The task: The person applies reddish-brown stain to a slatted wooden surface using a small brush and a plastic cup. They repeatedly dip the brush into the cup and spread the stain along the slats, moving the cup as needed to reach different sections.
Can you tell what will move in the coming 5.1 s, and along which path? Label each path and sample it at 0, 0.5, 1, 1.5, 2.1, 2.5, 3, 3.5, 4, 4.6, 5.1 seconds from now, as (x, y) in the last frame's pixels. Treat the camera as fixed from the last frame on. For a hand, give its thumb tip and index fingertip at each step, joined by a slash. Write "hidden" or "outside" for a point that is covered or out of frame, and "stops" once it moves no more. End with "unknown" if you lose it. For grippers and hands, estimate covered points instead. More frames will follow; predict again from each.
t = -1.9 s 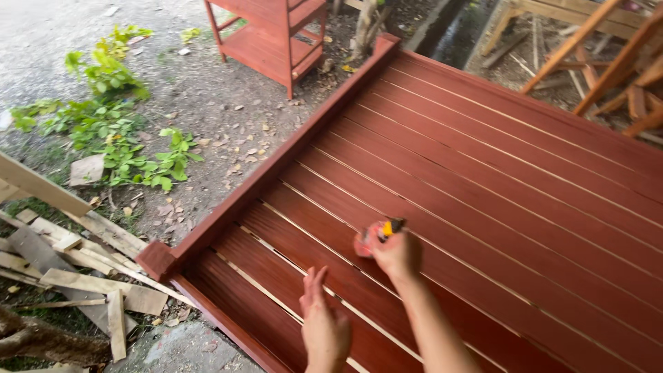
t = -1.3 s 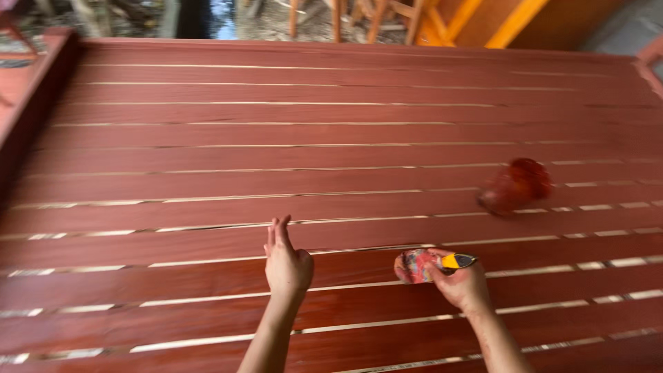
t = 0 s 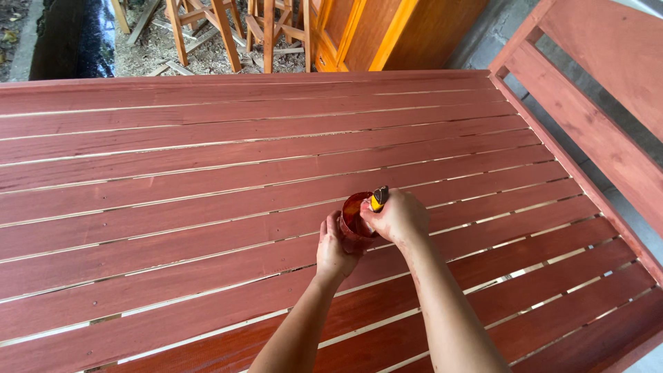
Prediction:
yellow-handled brush wrapped in cloth: (376, 203) (319, 172) (307, 152) (279, 174) (305, 152) (336, 151) (323, 190) (101, 281) outside (199, 296) (386, 259)
plastic cup of red stain: (357, 220) (306, 192) (264, 177) (274, 181) (265, 171) stops
left hand: (369, 246)/(338, 210) (314, 218)/(287, 186) (285, 202)/(249, 174) (284, 207)/(254, 174) (281, 203)/(248, 170) (281, 201)/(248, 165) (198, 259)/(176, 230) outside outside outside outside
right hand: (362, 207)/(376, 206) (303, 183)/(307, 173) (301, 144)/(305, 146) (266, 182)/(274, 170) (294, 147)/(303, 149) (329, 141)/(338, 146) (337, 182)/(323, 190) (90, 278)/(108, 270) outside (184, 295)/(197, 281) (371, 256)/(382, 250)

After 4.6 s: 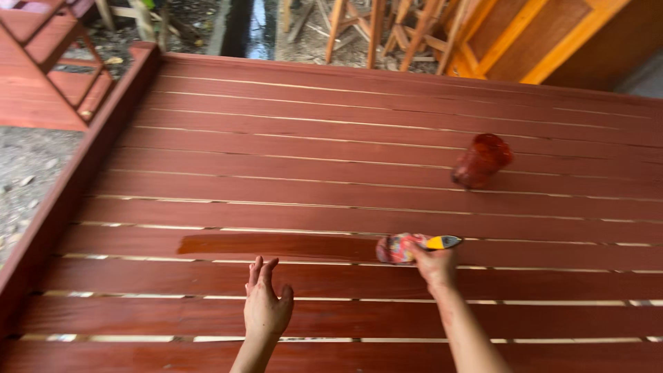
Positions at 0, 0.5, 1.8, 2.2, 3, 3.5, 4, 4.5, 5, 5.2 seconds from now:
yellow-handled brush wrapped in cloth: (415, 246) (579, 259) (99, 219) (127, 212) (106, 222) (112, 232) (358, 244) (67, 247) (267, 248) (336, 255)
left hand: (286, 286)/(273, 258) (314, 286)/(304, 257) outside (26, 354)/(19, 309) (39, 340)/(32, 297) (48, 335)/(40, 295) (93, 316)/(95, 275) (6, 350)/outside (121, 307)/(125, 267) (189, 300)/(198, 261)
right hand: (406, 242)/(412, 235) (561, 253)/(573, 250) (80, 215)/(95, 210) (111, 207)/(124, 204) (91, 219)/(106, 215) (94, 232)/(105, 224) (348, 240)/(357, 235) (68, 249)/(60, 234) (262, 253)/(259, 236) (331, 257)/(329, 242)

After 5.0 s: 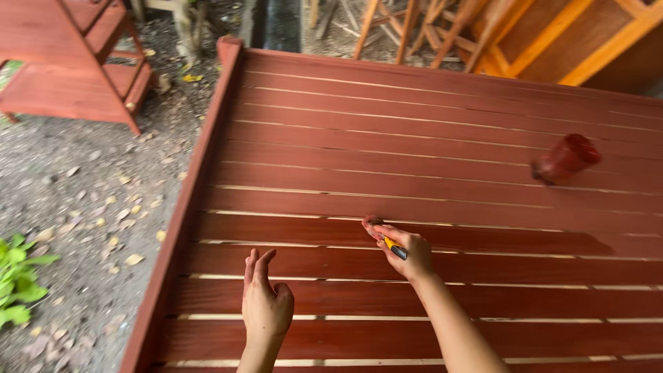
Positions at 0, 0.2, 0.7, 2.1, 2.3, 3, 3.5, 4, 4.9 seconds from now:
yellow-handled brush wrapped in cloth: (384, 237) (444, 245) (572, 260) (353, 238) (294, 235) (433, 237) (577, 260) outside (608, 258)
plastic cup of red stain: (565, 160) (565, 160) (565, 160) (565, 160) (565, 160) (565, 160) (565, 160) (565, 160) (550, 166)
left hand: (274, 288)/(272, 251) (330, 282)/(331, 247) (425, 273)/(424, 241) (315, 310)/(304, 272) (291, 329)/(276, 291) (362, 278)/(355, 243) (497, 263)/(496, 233) (547, 235)/(526, 209) (554, 189)/(524, 162)
right hand: (379, 241)/(376, 225) (438, 247)/(436, 232) (562, 261)/(565, 248) (351, 235)/(351, 232) (293, 232)/(295, 226) (425, 244)/(424, 227) (569, 262)/(569, 248) outside (599, 255)/(596, 244)

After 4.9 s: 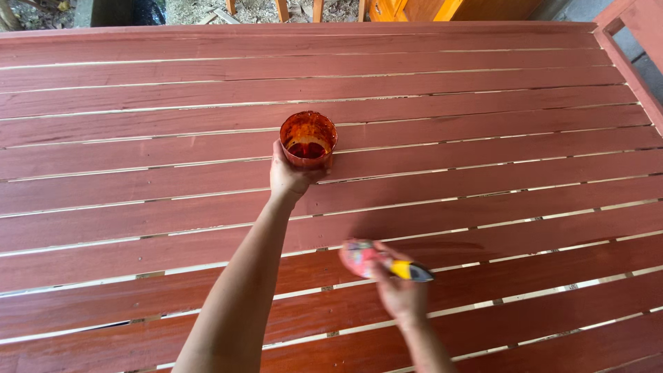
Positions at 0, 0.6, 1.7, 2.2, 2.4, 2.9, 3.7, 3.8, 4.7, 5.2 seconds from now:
yellow-handled brush wrapped in cloth: (383, 264) (417, 262) (366, 139) (352, 154) (365, 146) (414, 137) (499, 223) (486, 232) outside (653, 219)
plastic cup of red stain: (308, 143) (317, 168) (354, 178) (355, 178) (361, 172) (361, 175) (363, 183) stops
left hand: (330, 173)/(295, 139) (333, 197)/(304, 156) (357, 224)/(313, 182) (382, 205)/(328, 169) (385, 198)/(339, 167) (380, 199)/(333, 173) (368, 220)/(324, 199) (372, 237)/(343, 217) (495, 242)/(481, 219) (509, 240)/(494, 217)
right hand: (369, 263)/(375, 244) (406, 262)/(418, 246) (353, 144)/(363, 139) (347, 165)/(358, 158) (358, 159)/(370, 152) (396, 139)/(408, 135) (495, 217)/(486, 214) (481, 228)/(478, 224) outside (646, 235)/(651, 206)

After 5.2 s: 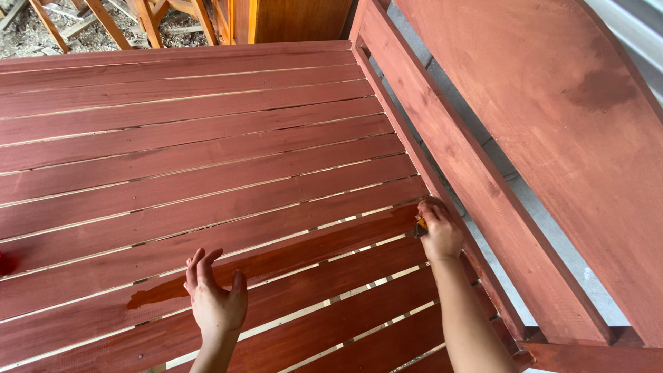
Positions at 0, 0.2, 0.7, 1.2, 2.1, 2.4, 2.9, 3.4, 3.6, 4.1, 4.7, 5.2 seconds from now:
yellow-handled brush wrapped in cloth: (423, 220) (403, 234) (429, 226) (316, 248) outside (263, 252) (250, 250) outside outside (108, 275) outside (187, 264)
left hand: (238, 273)/(217, 251) (242, 274)/(223, 251) (237, 279)/(221, 254) (138, 325)/(118, 288) outside outside outside outside outside outside outside outside
right hand: (422, 235)/(417, 207) (414, 234)/(403, 211) (425, 233)/(425, 212) (316, 253)/(314, 229) outside (252, 258)/(258, 238) (246, 248)/(248, 242) outside outside (86, 274)/(104, 265) outside (175, 264)/(185, 257)

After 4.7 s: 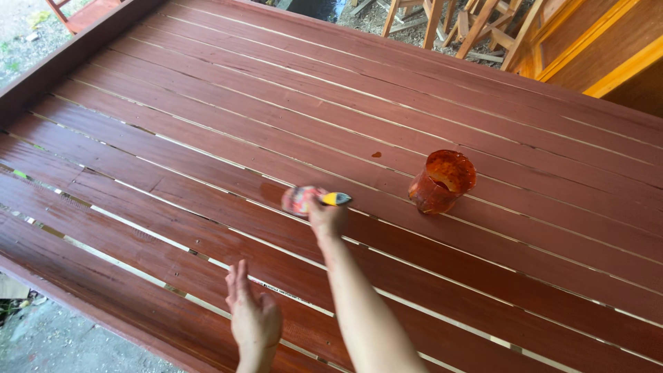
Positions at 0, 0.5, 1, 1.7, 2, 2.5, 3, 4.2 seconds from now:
yellow-handled brush wrapped in cloth: (314, 200) (511, 292) outside outside outside outside (586, 359) (234, 205)
left hand: (261, 298)/(241, 262) (406, 306)/(398, 264) (533, 356)/(525, 310) (579, 359)/(575, 313) (585, 364)/(579, 317) (567, 357)/(558, 311) (433, 322)/(428, 279) (165, 275)/(142, 241)
right hand: (309, 192)/(316, 188) (504, 286)/(509, 284) outside outside outside outside (579, 348)/(596, 336) (230, 206)/(234, 196)

